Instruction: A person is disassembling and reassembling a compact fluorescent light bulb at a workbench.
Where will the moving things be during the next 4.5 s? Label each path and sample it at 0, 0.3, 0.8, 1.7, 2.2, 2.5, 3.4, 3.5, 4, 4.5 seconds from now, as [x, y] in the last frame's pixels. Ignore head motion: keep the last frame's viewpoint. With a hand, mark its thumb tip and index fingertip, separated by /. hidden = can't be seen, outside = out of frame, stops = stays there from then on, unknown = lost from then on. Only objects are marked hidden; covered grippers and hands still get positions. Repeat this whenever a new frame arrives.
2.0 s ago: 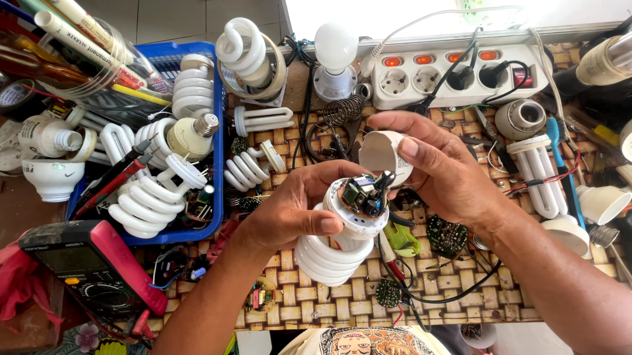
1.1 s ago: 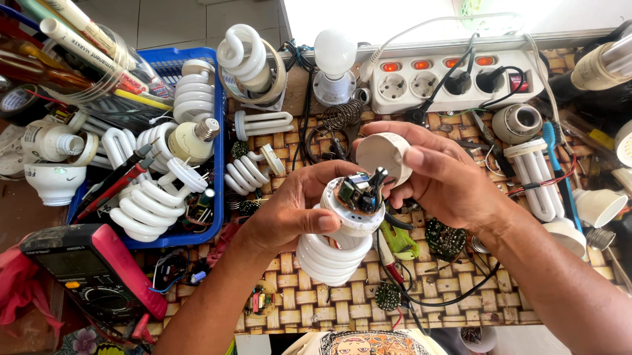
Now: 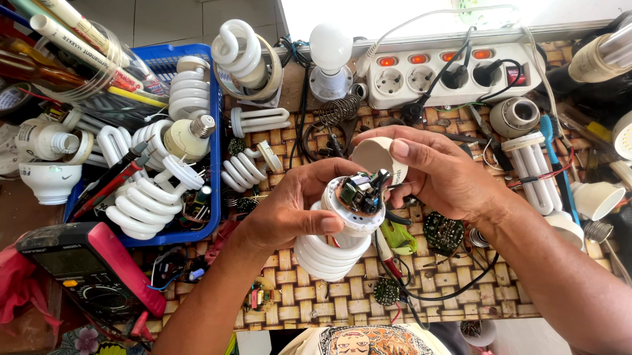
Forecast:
white spiral CFL bulb with circuit board: [341, 228] [341, 225] [344, 231] [341, 226] [339, 229] [326, 213] [325, 218] [325, 218] [323, 226] [317, 221]
white plastic bulb housing cap: [379, 162] [377, 160] [380, 168] [380, 161] [384, 163] [395, 151] [411, 166] [412, 169] [405, 175] [402, 180]
left hand: [337, 224]/[363, 180] [340, 223]/[366, 181] [342, 231]/[370, 186] [338, 218]/[364, 179] [338, 228]/[366, 183] [313, 200]/[347, 160] [304, 207]/[349, 167] [304, 208]/[349, 168] [305, 220]/[353, 179] [295, 214]/[347, 176]
right hand: [393, 148]/[360, 143] [394, 142]/[363, 137] [390, 155]/[360, 143] [397, 158]/[361, 137] [405, 155]/[366, 142] [425, 153]/[383, 122] [450, 155]/[381, 145] [451, 156]/[381, 151] [447, 175]/[382, 151] [440, 192]/[392, 153]

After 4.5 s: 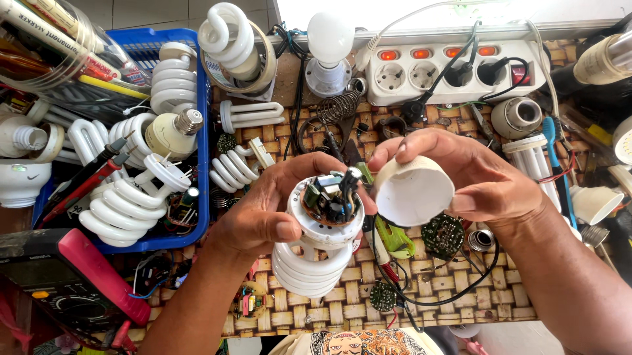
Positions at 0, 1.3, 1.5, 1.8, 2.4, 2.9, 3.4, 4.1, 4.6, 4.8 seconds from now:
white spiral CFL bulb with circuit board: [319, 236] [317, 219] [320, 218] [322, 220] [333, 222] [336, 216] [337, 212] [337, 208] [340, 205] [338, 201]
white plastic bulb housing cap: [413, 190] [396, 163] [395, 157] [390, 153] [388, 171] [380, 173] [382, 173] [385, 170] [390, 167] [386, 163]
left hand: [296, 231]/[351, 183] [295, 205]/[335, 158] [300, 206]/[341, 162] [300, 209]/[341, 157] [313, 212]/[352, 170] [319, 212]/[352, 169] [315, 206]/[346, 157] [316, 203]/[339, 154] [322, 199]/[346, 154] [317, 193]/[340, 148]
right hand: [455, 205]/[403, 160] [410, 207]/[396, 135] [411, 199]/[397, 124] [413, 161]/[385, 118] [382, 151]/[365, 155] [389, 156]/[362, 149] [391, 152]/[373, 150] [399, 151]/[381, 147] [392, 141]/[391, 152] [394, 143]/[388, 136]

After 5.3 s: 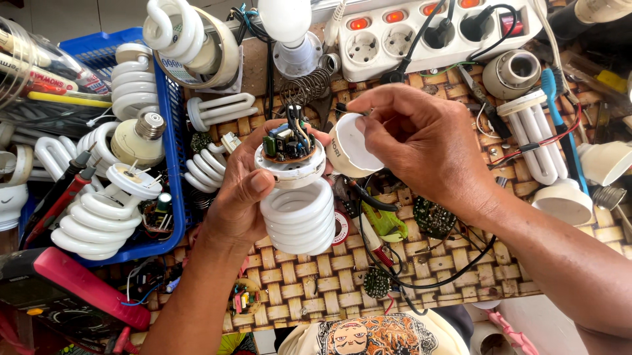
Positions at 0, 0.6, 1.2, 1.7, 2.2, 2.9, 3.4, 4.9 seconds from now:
white spiral CFL bulb with circuit board: [294, 187] [299, 194] [303, 191] [300, 188] [300, 187] [301, 186] [302, 185] [285, 178]
white plastic bulb housing cap: [355, 145] [361, 138] [361, 144] [358, 148] [358, 148] [360, 146] [365, 129] [359, 99]
left hand: [268, 179]/[307, 135] [271, 190]/[303, 136] [276, 183]/[298, 132] [272, 177]/[306, 135] [271, 176]/[308, 135] [276, 173]/[305, 132] [281, 179]/[299, 125] [256, 165]/[283, 122]
right hand: [360, 121]/[352, 115] [369, 111]/[366, 117] [368, 115]/[368, 125] [364, 124]/[351, 122] [361, 122]/[369, 135] [361, 119]/[361, 127] [370, 101]/[355, 96] [386, 109]/[355, 65]

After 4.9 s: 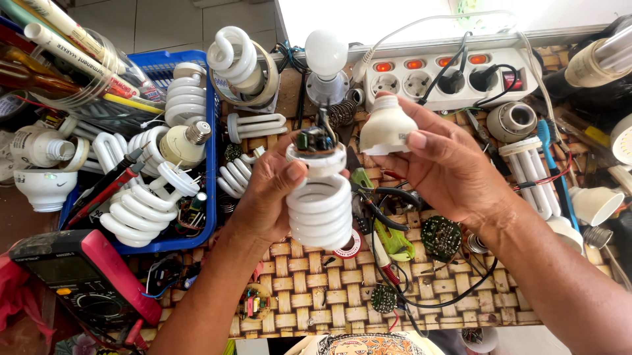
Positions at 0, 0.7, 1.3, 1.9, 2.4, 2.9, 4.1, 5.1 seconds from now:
white spiral CFL bulb with circuit board: [319, 187] [353, 225] [349, 221] [352, 222] [348, 222] [359, 220] [363, 220] [343, 196]
white plastic bulb housing cap: [387, 128] [410, 108] [384, 128] [366, 147] [366, 150] [367, 151] [387, 163] [390, 217]
left hand: [300, 173]/[320, 141] [356, 188]/[361, 171] [353, 187]/[364, 179] [357, 191]/[365, 174] [350, 187]/[365, 179] [348, 172]/[376, 182] [370, 209]/[388, 168] [376, 251]/[394, 167]
right hand: [412, 138]/[384, 101] [424, 137]/[422, 77] [395, 154]/[384, 102] [378, 169]/[365, 121] [380, 172]/[362, 126] [389, 144]/[368, 139] [403, 192]/[381, 134] [398, 258]/[368, 198]

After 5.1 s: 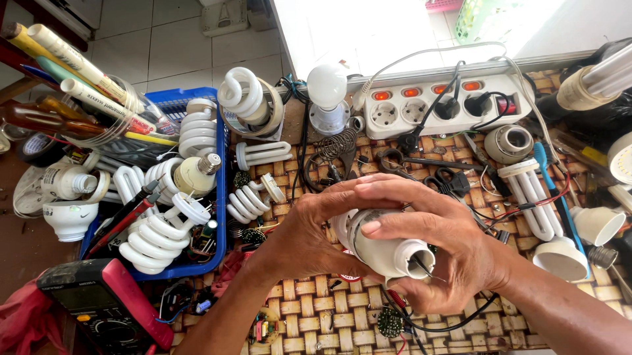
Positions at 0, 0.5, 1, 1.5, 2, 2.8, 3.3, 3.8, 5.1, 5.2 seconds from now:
white spiral CFL bulb with circuit board: [348, 227] [351, 214] [357, 206] [353, 204] [360, 250] [372, 264] [371, 267] [368, 255] [358, 260] [357, 250]
white plastic bulb housing cap: [391, 248] [387, 247] [388, 247] [387, 242] [387, 207] [384, 194] [382, 200] [382, 194] [370, 192] [370, 186]
left hand: [380, 279]/[394, 199] [372, 269]/[383, 199] [372, 263]/[382, 197] [378, 255]/[381, 191] [387, 255]/[389, 210] [385, 238]/[391, 217] [389, 244]/[393, 223] [382, 237]/[392, 214] [369, 219]/[382, 208] [372, 215]/[363, 172]
right hand: [400, 289]/[370, 230] [388, 279]/[378, 226] [387, 275]/[373, 233] [392, 272]/[372, 227] [412, 222]/[370, 178] [396, 184]/[365, 180] [391, 196]/[361, 187] [392, 195]/[362, 178] [377, 240]/[374, 175] [378, 229]/[375, 168]

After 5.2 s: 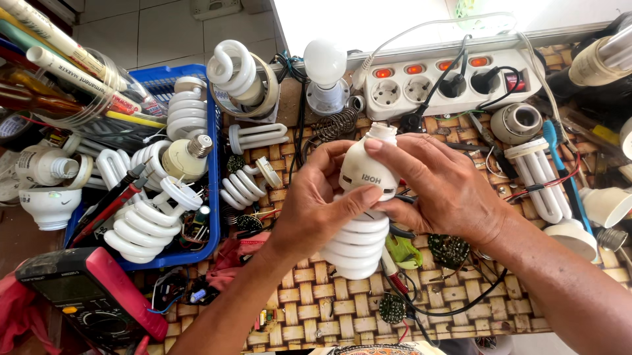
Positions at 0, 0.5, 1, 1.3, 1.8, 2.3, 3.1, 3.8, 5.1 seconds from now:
white spiral CFL bulb with circuit board: [357, 232] [364, 240] [373, 228] [373, 232] [372, 236] [345, 211] [338, 198] hidden hidden
white plastic bulb housing cap: [370, 164] [378, 170] [381, 166] [381, 167] [382, 179] [373, 186] [368, 184] [367, 189] [370, 196]
left hand: [373, 194]/[362, 149] [358, 197]/[381, 157] [379, 213]/[367, 137] [378, 215]/[365, 142] [383, 229]/[370, 149] [396, 224]/[369, 159] [392, 205]/[371, 160] [386, 209]/[369, 154] [398, 217]/[371, 166]
right hand: [379, 209]/[376, 143] [389, 223]/[379, 154] [383, 215]/[372, 157] [385, 218]/[374, 159] [386, 229]/[377, 184] [421, 212]/[411, 182] [402, 186]/[403, 178] [394, 191]/[401, 182] [402, 204]/[409, 196]

